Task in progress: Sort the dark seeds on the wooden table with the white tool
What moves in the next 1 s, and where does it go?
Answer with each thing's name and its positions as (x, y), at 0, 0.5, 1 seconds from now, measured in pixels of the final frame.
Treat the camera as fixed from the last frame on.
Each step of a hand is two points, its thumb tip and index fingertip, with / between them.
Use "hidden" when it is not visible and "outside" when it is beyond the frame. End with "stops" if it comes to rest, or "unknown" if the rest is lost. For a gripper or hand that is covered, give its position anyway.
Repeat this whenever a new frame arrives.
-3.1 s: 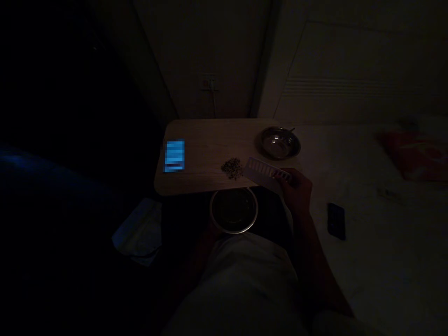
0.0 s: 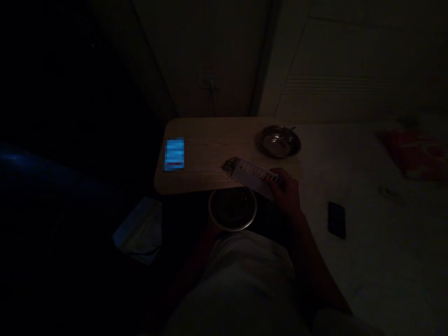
right hand: (264, 177)/(266, 176) (259, 178)/(259, 176) (258, 179)/(257, 178)

